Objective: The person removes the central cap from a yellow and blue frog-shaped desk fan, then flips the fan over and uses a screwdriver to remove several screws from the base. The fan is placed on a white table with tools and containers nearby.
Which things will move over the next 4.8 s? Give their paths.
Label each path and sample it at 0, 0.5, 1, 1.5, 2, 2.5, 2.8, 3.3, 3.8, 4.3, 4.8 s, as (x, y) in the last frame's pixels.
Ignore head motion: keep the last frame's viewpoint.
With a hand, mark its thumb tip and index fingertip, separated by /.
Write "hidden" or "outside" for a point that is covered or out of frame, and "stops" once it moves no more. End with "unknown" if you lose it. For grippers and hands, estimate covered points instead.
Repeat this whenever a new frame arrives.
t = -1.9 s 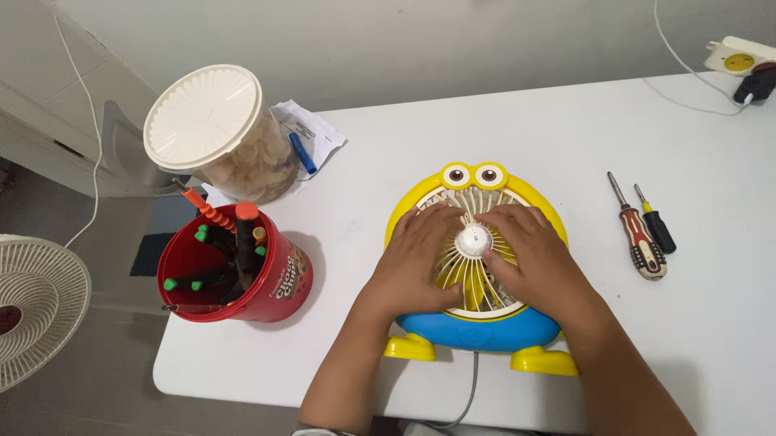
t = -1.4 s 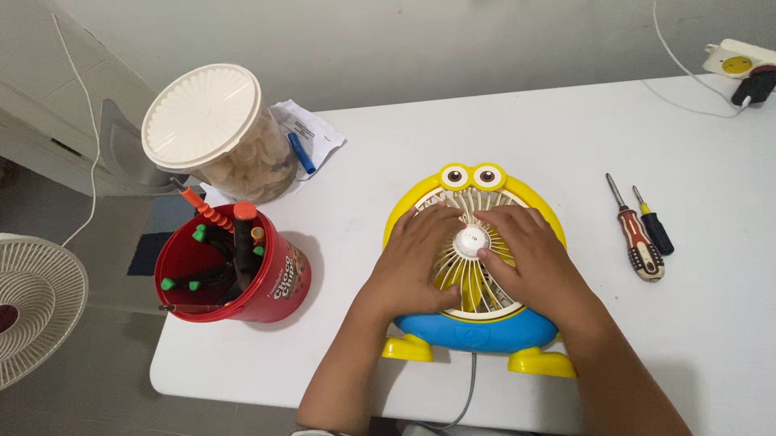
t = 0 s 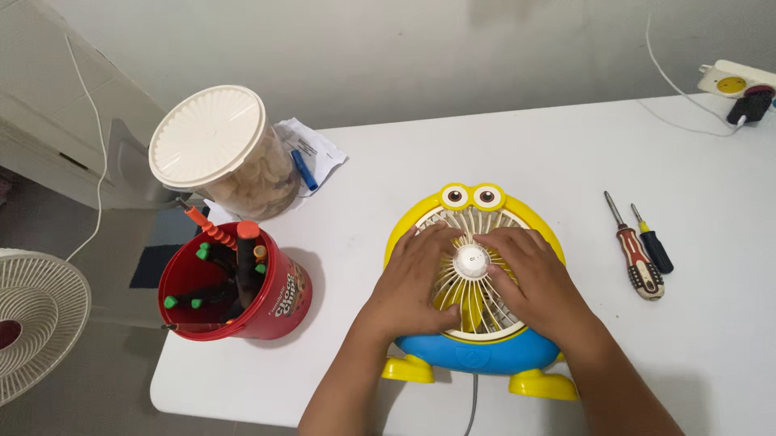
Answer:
round white fan cap: (472, 260) (472, 260) (474, 258) (527, 230) (533, 226) (548, 217) (533, 231) (513, 256) (705, 217) (696, 244) (694, 240)
left hand: (456, 312)/(462, 234) (455, 312)/(462, 250) (456, 312)/(462, 249) (464, 292)/(478, 254) (485, 268)/(483, 258) (496, 260)/(470, 256) (526, 267)/(523, 220) (515, 262)/(534, 232) (376, 247)/(368, 213) (367, 256)/(394, 237) (373, 261)/(404, 244)
right hand: (490, 270)/(478, 237) (479, 279)/(476, 241) (477, 279)/(477, 240) (537, 241)/(521, 223) (551, 234)/(523, 221) (582, 221)/(527, 221) (566, 229)/(521, 228) (521, 253)/(515, 252) (724, 209)/(727, 208) (715, 221)/(725, 219) (532, 394)/(530, 353)

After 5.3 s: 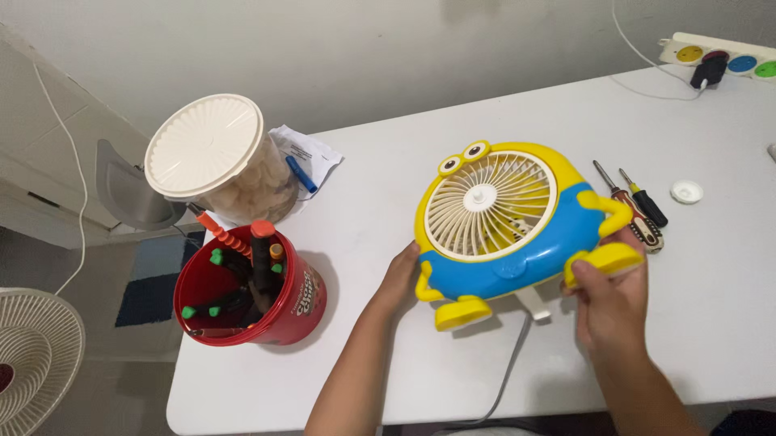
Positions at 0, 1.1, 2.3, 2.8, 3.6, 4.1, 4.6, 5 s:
yellow and blue frog-shaped desk fan: (506, 226) (479, 209) (486, 206) (483, 205) (474, 198) stops
small black and yellow screwdriver: (645, 201) (645, 201) (645, 201) (691, 154) (556, 248) (547, 257) (538, 257) (543, 251)
left hand: (415, 243)/(440, 239) (376, 235)/(401, 222) (429, 242)/(410, 215) (423, 242)/(405, 215) (400, 236)/(395, 212) stops
right hand: (577, 262)/(612, 220) (439, 294)/(417, 268) (671, 197)/(676, 188) (689, 162)/(700, 151) (540, 255)/(550, 234) (532, 266)/(543, 244) (519, 271)/(540, 245) (527, 253)/(557, 250)

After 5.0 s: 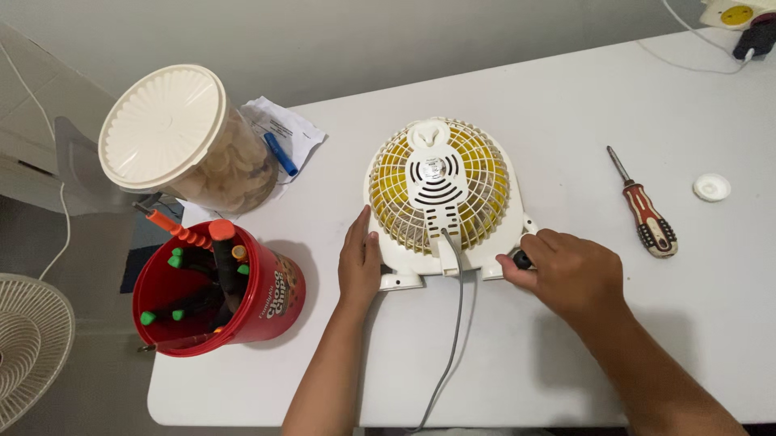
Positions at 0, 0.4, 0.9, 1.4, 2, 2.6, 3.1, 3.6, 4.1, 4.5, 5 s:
right hand: (503, 261)/(536, 260) (510, 281)/(523, 256) (515, 278)/(503, 259) (498, 277)/(515, 251) (500, 281)/(508, 263) (497, 277)/(517, 259) (510, 275)/(518, 264) (512, 270)/(520, 255) (502, 275)/(516, 258) (504, 281)/(519, 262) (512, 271)/(520, 260)

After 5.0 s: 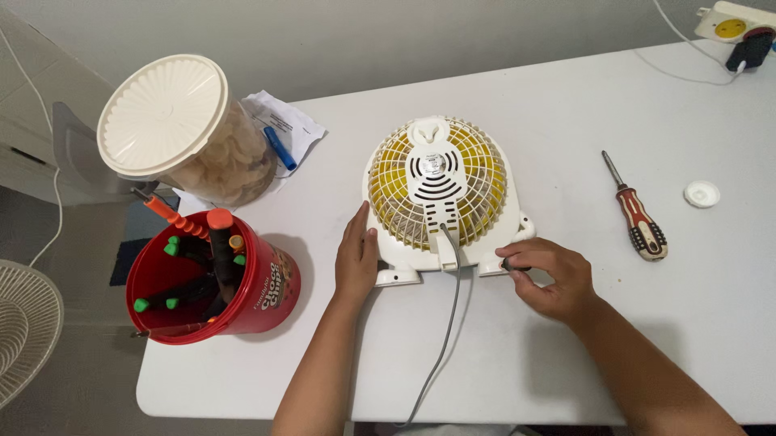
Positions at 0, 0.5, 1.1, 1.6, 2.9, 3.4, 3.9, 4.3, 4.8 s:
left hand: (371, 229)/(366, 204) (371, 229)/(366, 202) (371, 228)/(365, 202) (370, 228)/(364, 202) (483, 306)/(487, 278) (485, 284)/(494, 265) stops

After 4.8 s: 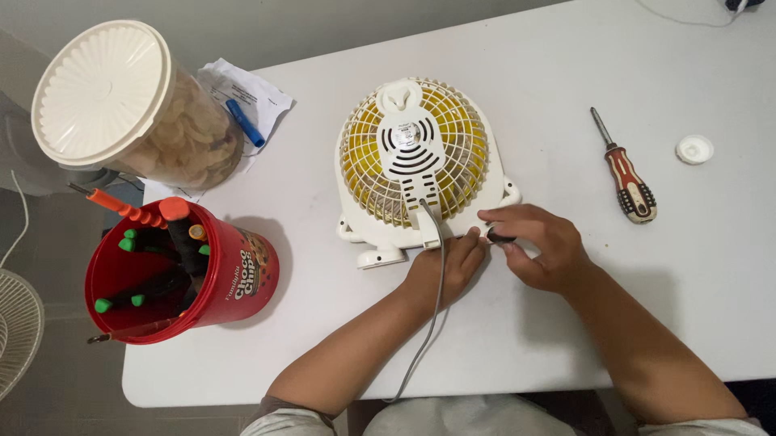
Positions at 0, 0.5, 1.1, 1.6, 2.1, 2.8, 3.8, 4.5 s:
right hand: (501, 242)/(505, 226) (486, 249)/(493, 228) (490, 239)/(493, 225) (495, 240)/(487, 221) (492, 248)/(486, 223) (484, 248)/(487, 212) (495, 247)/(489, 215) (484, 251)/(475, 218)

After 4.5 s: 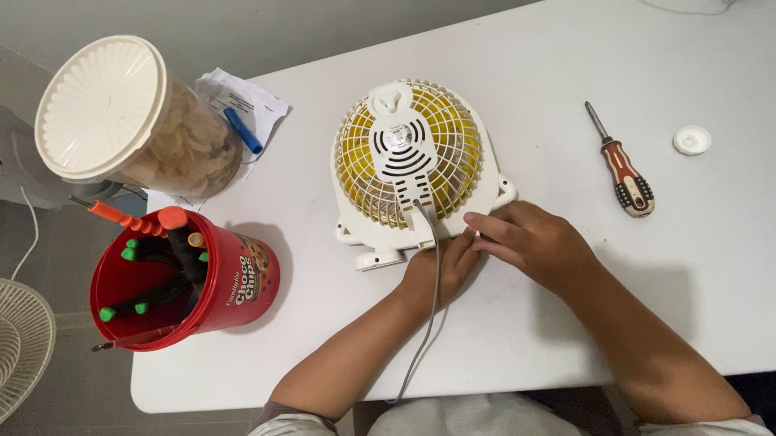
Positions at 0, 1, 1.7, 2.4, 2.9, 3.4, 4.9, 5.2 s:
small black and yellow screwdriver: (485, 235) (492, 235) (486, 239) (519, 218) (504, 205) (500, 214) (511, 233) (511, 235)
left hand: (467, 256)/(474, 240) (464, 255)/(475, 238) (459, 257)/(466, 232) (472, 250)/(453, 251) (472, 255)/(452, 240) (472, 254)/(451, 252) stops
right hand: (481, 251)/(470, 218) (494, 245)/(488, 217) (489, 249)/(477, 225) (500, 229)/(498, 219) (491, 250)/(488, 220) (489, 254)/(482, 225) (485, 256)/(478, 227) (490, 258)/(483, 233)

